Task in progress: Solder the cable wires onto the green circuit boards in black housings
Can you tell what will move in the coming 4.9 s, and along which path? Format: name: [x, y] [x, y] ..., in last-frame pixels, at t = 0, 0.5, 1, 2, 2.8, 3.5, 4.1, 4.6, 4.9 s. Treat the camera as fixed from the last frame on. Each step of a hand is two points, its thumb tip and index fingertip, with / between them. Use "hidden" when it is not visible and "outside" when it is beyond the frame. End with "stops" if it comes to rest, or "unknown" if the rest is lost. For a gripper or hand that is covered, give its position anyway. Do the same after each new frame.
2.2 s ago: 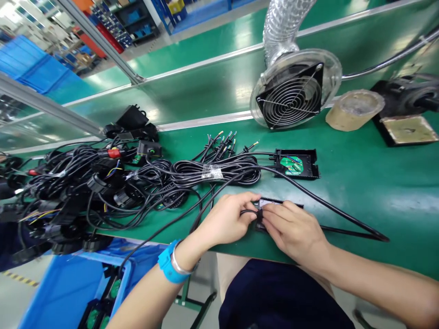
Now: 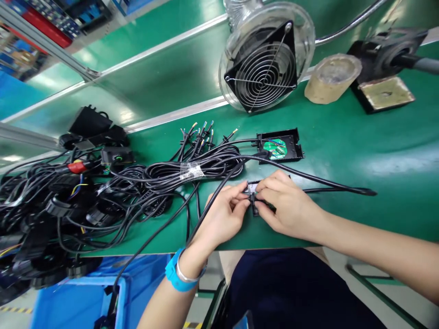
black housing with green circuit board: [263, 196] [263, 195] [268, 192] [269, 191] [267, 192] [268, 192] [276, 195] [275, 195] [280, 189]
left hand: [246, 203]/[249, 183] [260, 212]/[259, 201] [254, 208]/[254, 207] [247, 200]/[253, 197] [246, 195]/[251, 192] [246, 199]/[251, 202] [257, 203]/[256, 208] [257, 202]/[259, 198] [256, 206]/[259, 202]
right hand: [257, 199]/[257, 202] [259, 203]/[257, 206] [264, 201]/[255, 204] [262, 198]/[258, 202] [264, 193]/[261, 195] [267, 203]/[264, 196] [292, 201]/[282, 191] [283, 197]/[275, 194] [262, 215]/[263, 199]

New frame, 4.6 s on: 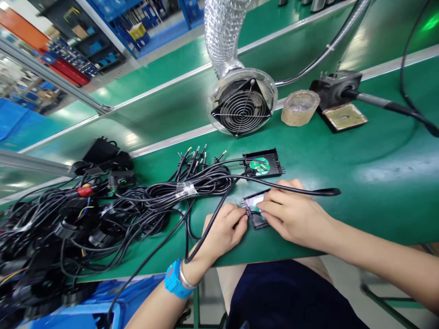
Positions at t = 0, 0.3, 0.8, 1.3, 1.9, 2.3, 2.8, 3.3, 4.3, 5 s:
black housing with green circuit board: [262, 165] [262, 165] [262, 165] [262, 165] [262, 165] [262, 165] [262, 165] [262, 165] [262, 165] [234, 187]
large taped coil of black cable: [186, 190] [186, 190] [186, 190] [184, 190] [175, 190] [165, 201] stops
small black box with attached cable: [121, 181] [121, 181] [121, 181] [121, 181] [121, 181] [102, 190] [73, 204] [80, 207] [80, 185] [82, 183]
left hand: [245, 216]/[247, 212] [244, 220]/[248, 216] [249, 242]/[255, 226] [236, 191]/[241, 187] [219, 173]/[222, 166] [119, 191]/[127, 181] [109, 212]/[106, 230] [104, 206]/[89, 199] [112, 183]/[110, 175] [197, 192]/[209, 183]
right hand: [266, 210]/[260, 208] [250, 228]/[250, 213] [270, 208]/[262, 202] [232, 163]/[236, 163] [212, 155]/[215, 159] [179, 183]/[186, 185] [122, 161]/[141, 167] [128, 155]/[148, 160] [183, 183]/[191, 173] [248, 192]/[234, 166]

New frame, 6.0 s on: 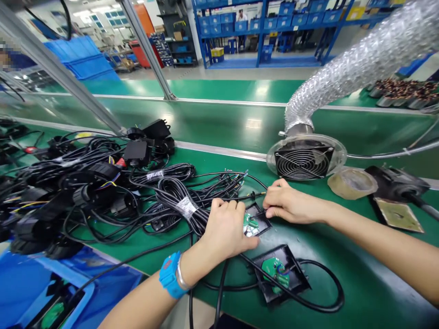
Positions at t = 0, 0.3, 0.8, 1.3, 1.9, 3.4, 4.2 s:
black housing with green circuit board: [252, 222] [257, 224] [256, 226] [255, 227] [255, 225] [244, 215] [254, 216]
left hand: [257, 240]/[242, 217] [254, 239]/[248, 209] [254, 239]/[259, 215] [259, 235]/[261, 215] [258, 244]/[265, 213] [251, 223]/[249, 211] [252, 218]/[240, 214]
right hand: [264, 214]/[269, 214] [262, 207]/[272, 212] [269, 211]/[272, 215] [269, 210]/[271, 214] [269, 210]/[263, 213] [249, 214]/[251, 215] [249, 216]/[253, 219]

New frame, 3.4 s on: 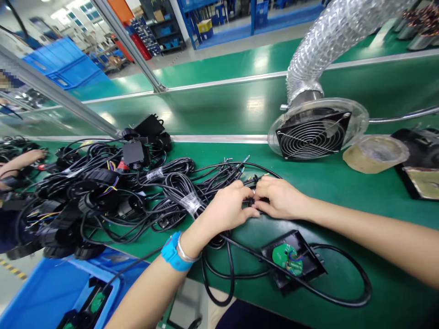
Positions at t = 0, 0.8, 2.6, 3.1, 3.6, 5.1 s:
black housing with green circuit board: [250, 203] [255, 205] [248, 205] [245, 206] [249, 210] [270, 193]
left hand: [256, 211]/[252, 199] [256, 207]/[243, 204] [240, 205]/[235, 213] [238, 211]/[233, 223] [241, 208]/[241, 206] [259, 203]/[275, 187]

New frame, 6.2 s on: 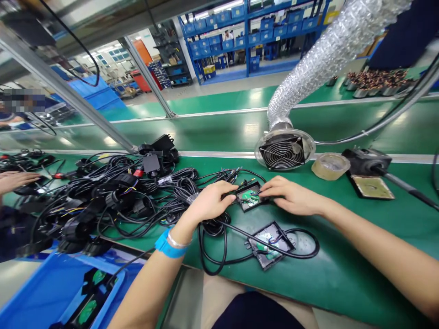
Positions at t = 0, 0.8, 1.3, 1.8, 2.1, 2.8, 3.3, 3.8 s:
black housing with green circuit board: [270, 245] [268, 226] [217, 122] [140, 100] outside hidden hidden hidden
black housing with green circuit board: [250, 196] [255, 203] [204, 165] [146, 145] [131, 52] hidden hidden outside
large taped coil of black cable: [193, 199] [193, 199] [193, 199] [193, 199] [205, 185] [181, 150] [179, 140] [193, 156]
small black box with attached cable: [151, 164] [151, 164] [151, 164] [151, 164] [151, 164] [151, 164] [151, 164] [174, 179]
left hand: [235, 199]/[240, 190] [257, 220]/[255, 214] [211, 139]/[208, 149] [122, 119]/[127, 112] [182, 204]/[180, 192] [165, 193]/[171, 196] [142, 185]/[145, 191] [97, 141]/[104, 143]
right hand: [281, 203]/[263, 202] [290, 233]/[279, 227] [197, 216]/[200, 116] [117, 165]/[138, 141] [138, 50]/[137, 89] unknown

